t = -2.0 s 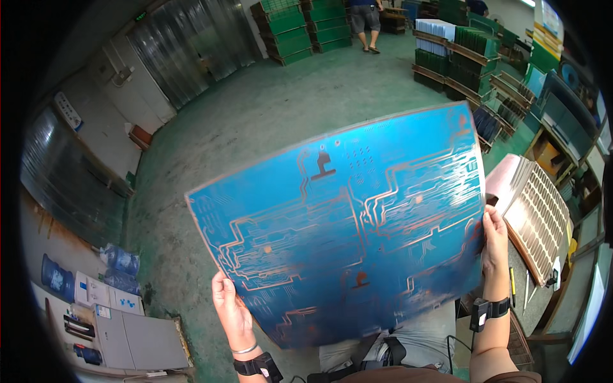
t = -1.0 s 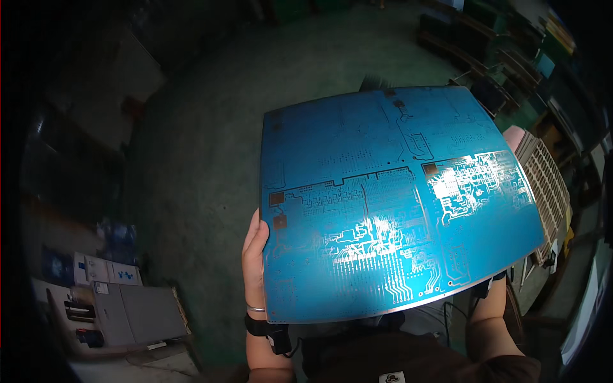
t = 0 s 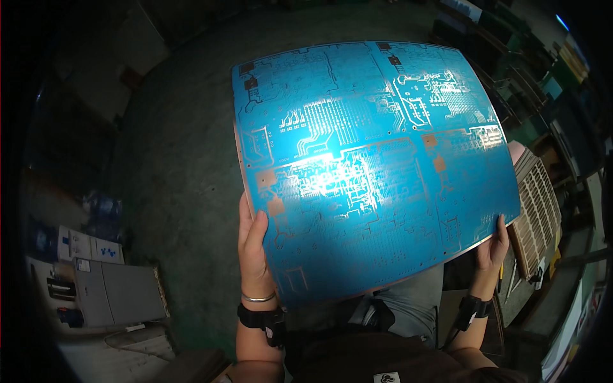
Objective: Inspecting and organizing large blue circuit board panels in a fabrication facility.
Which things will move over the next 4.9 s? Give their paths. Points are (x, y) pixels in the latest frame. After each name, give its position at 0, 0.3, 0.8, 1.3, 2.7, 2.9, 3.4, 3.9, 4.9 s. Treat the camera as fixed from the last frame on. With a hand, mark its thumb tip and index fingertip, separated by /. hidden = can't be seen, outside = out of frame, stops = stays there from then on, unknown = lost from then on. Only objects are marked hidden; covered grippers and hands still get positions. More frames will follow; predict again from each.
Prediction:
large blue circuit board panel: (377, 163) (376, 164) (380, 158) (376, 160) (377, 166) (372, 162) (369, 158) (362, 141) (374, 153)
left hand: (264, 209)/(258, 180) (261, 213)/(256, 184) (282, 234)/(271, 207) (283, 240)/(283, 217) (287, 254)/(283, 232) (280, 252)/(276, 231) (253, 241)/(255, 223) (226, 241)/(233, 237) (228, 240)/(240, 241)

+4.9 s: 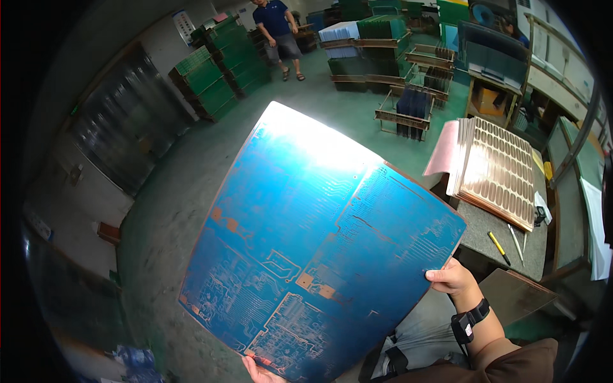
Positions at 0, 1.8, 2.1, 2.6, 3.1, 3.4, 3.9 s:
large blue circuit board panel: (314, 247) (315, 254) (287, 248) (291, 230) (329, 249) (331, 250) (334, 257)
left hand: (247, 358)/(256, 356) (213, 328)/(213, 319) (177, 348)/(192, 321) (292, 332)/(279, 313) (287, 335)/(281, 316) (275, 334)/(281, 320) (269, 339)/(282, 338)
right hand: (428, 276)/(417, 254) (437, 220)/(425, 215) (428, 231)/(414, 225) (443, 222)/(424, 217) (458, 211)/(449, 220) (462, 214)/(454, 222) (456, 226)/(447, 233)

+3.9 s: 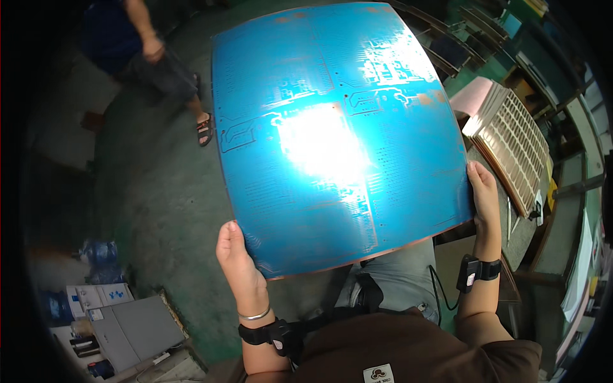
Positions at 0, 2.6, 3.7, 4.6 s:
large blue circuit board panel: (337, 136) (361, 134) (356, 150) (336, 167)
left hand: (232, 222)/(248, 223) (265, 202)/(267, 182) (265, 196)/(270, 179) (241, 229)/(254, 227)
right hand: (471, 163)/(459, 167) (491, 176)/(483, 161) (479, 180)/(474, 167) (458, 193)/(451, 183)

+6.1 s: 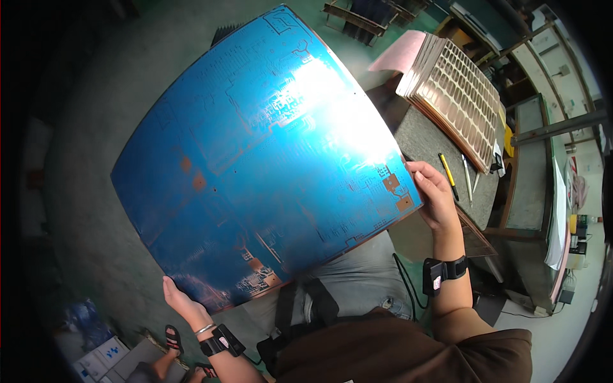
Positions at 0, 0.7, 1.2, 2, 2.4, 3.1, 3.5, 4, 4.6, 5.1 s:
large blue circuit board panel: (266, 163) (260, 155) (260, 169) (261, 168) (249, 192) (241, 198) (233, 190) (250, 197) (278, 157) (238, 160)
left hand: (165, 277)/(170, 270) (158, 288)/(166, 282) (155, 286)/(158, 276) (144, 276)/(146, 276) (147, 276)/(148, 275) (143, 286)/(150, 275) (139, 288)/(139, 274) (125, 289)/(103, 275) (150, 261)/(144, 224) (142, 267)/(130, 229)
right hand: (417, 174)/(405, 168) (413, 127)/(403, 136) (426, 135)/(415, 146) (407, 132)/(396, 130) (406, 134)/(397, 129) (390, 126)/(383, 119) (397, 121)/(388, 114) (453, 106)/(444, 90) (454, 132)/(436, 119) (437, 133)/(420, 117)

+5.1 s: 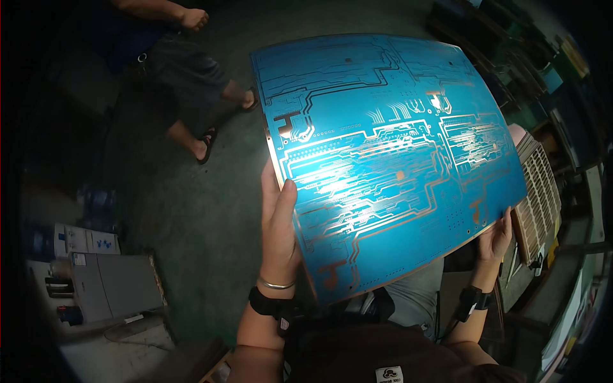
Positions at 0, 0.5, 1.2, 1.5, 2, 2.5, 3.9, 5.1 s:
large blue circuit board panel: (393, 158) (392, 149) (398, 127) (399, 121) (403, 116) (389, 125) (393, 153) (400, 147)
left hand: (291, 181)/(287, 150) (297, 182)/(288, 155) (303, 212)/(291, 177) (294, 213)/(281, 181) (249, 191)/(254, 178) (239, 201)/(254, 199) (220, 185)/(224, 175) (203, 195)/(201, 181)
right hand: (508, 210)/(501, 194) (495, 210)/(489, 197) (488, 212)/(480, 200) (487, 216)/(479, 200) (472, 229)/(469, 206) (454, 238)/(453, 217) (498, 203)/(490, 191) (513, 208)/(508, 197)

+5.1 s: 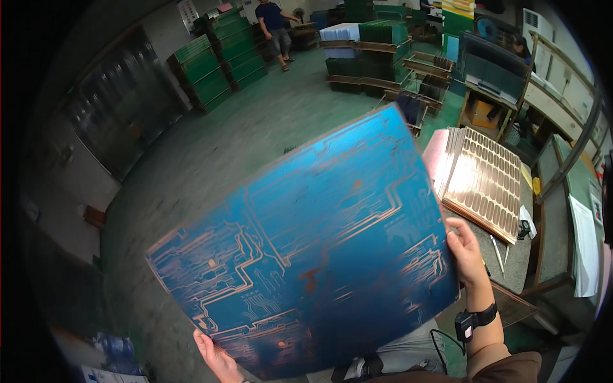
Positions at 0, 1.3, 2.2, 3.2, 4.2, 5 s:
large blue circuit board panel: (316, 254) (420, 172) (351, 180) (353, 174) hidden hidden
large blue circuit board panel: hidden hidden hidden hidden (305, 167) (317, 222)
left hand: (200, 337)/(195, 326) (382, 260)/(394, 256) (282, 257)/(285, 254) (349, 230)/(344, 228) (273, 204)/(274, 205) (209, 311)/(221, 295)
right hand: (450, 232)/(443, 223) (486, 190)/(482, 176) (358, 171)/(358, 160) (360, 168)/(359, 159) (375, 229)/(374, 218) (416, 248)/(404, 231)

